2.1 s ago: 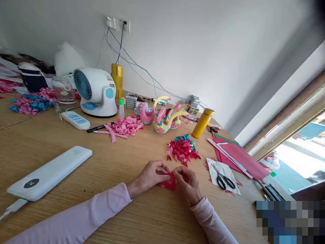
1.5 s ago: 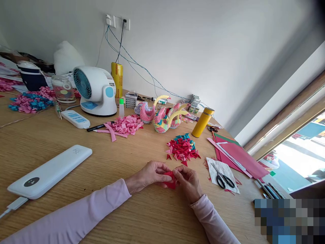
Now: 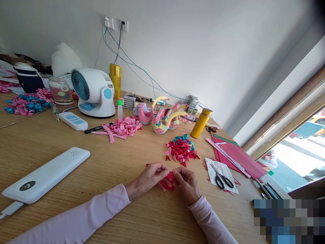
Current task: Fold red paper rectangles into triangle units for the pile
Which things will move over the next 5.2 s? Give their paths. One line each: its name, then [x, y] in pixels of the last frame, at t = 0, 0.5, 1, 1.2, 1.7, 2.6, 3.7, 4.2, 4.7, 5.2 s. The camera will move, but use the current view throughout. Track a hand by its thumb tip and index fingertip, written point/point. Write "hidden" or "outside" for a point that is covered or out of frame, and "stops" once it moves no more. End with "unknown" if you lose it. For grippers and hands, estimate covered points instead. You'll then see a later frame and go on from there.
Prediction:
right hand: [174, 170]/[172, 177] [174, 170]/[173, 178] [169, 174]/[171, 170] [171, 172]/[170, 173] [172, 173]/[170, 174] [172, 173]/[169, 175] [172, 174]/[168, 174] [173, 173]/[169, 173] stops

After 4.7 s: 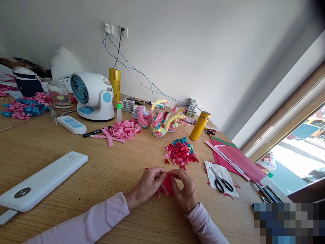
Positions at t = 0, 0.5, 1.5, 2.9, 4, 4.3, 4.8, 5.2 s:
left hand: [170, 174]/[171, 178] [170, 175]/[171, 180] [170, 176]/[169, 182] [170, 171]/[170, 177] [170, 175]/[170, 175] [170, 175]/[168, 169] [169, 175]/[170, 179] [171, 177]/[169, 177]

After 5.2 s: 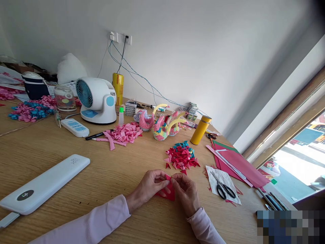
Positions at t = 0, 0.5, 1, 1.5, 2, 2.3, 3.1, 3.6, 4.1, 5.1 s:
left hand: [172, 182]/[170, 181] [172, 181]/[171, 180] [169, 175]/[170, 177] [169, 175]/[169, 178] [172, 181]/[171, 181] [168, 180]/[168, 179] [166, 178]/[169, 178] [167, 180]/[172, 180] [170, 175]/[171, 179] [171, 180]/[170, 181]

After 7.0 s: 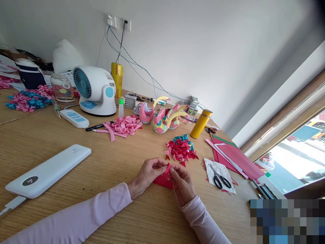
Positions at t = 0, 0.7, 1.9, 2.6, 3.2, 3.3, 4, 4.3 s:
left hand: [171, 168]/[169, 167] [170, 167]/[170, 171] [170, 168]/[167, 172] [173, 173]/[171, 179] [172, 171]/[172, 175] [172, 171]/[172, 175] [172, 170]/[171, 173] [171, 173]/[168, 176]
right hand: [171, 169]/[170, 167] [172, 170]/[170, 170] [170, 172]/[168, 171] [171, 170]/[170, 172] [172, 172]/[170, 170] [172, 171]/[170, 171] [173, 170]/[171, 174] [170, 173]/[169, 173]

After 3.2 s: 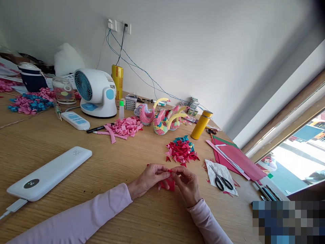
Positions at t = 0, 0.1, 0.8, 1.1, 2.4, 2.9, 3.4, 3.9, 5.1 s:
left hand: [173, 173]/[173, 176] [173, 173]/[172, 177] [172, 171]/[171, 175] [171, 175]/[169, 178] [169, 179]/[168, 180] [164, 174]/[168, 176] [164, 173]/[168, 175] [164, 170]/[167, 171] [158, 166]/[163, 163]
right hand: [172, 174]/[170, 172] [173, 173]/[170, 172] [174, 172]/[172, 176] [171, 174]/[169, 175] [173, 180]/[171, 181] [186, 177]/[183, 179] [183, 181]/[179, 179] [187, 180]/[181, 181] [181, 166]/[177, 165]

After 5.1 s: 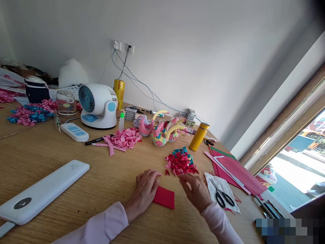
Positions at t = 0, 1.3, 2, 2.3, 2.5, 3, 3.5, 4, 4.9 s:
red paper rectangle: hidden [174, 183] [175, 182] [176, 179] [176, 177] [173, 180] [169, 188] [171, 189] [172, 184]
left hand: [157, 180]/[163, 177] [173, 184]/[175, 189] [175, 190]/[173, 196] [174, 184]/[174, 188] [174, 179]/[173, 185] [173, 180]/[171, 179] [170, 182]/[171, 182] [172, 186]/[174, 186] [174, 187]/[176, 187]
right hand: [182, 180]/[177, 179] [177, 183]/[174, 186] [175, 185]/[176, 191] [175, 183]/[174, 186] [176, 183]/[174, 184] [175, 182]/[174, 181] [174, 184]/[171, 185] [175, 188]/[173, 186] [176, 187]/[175, 189]

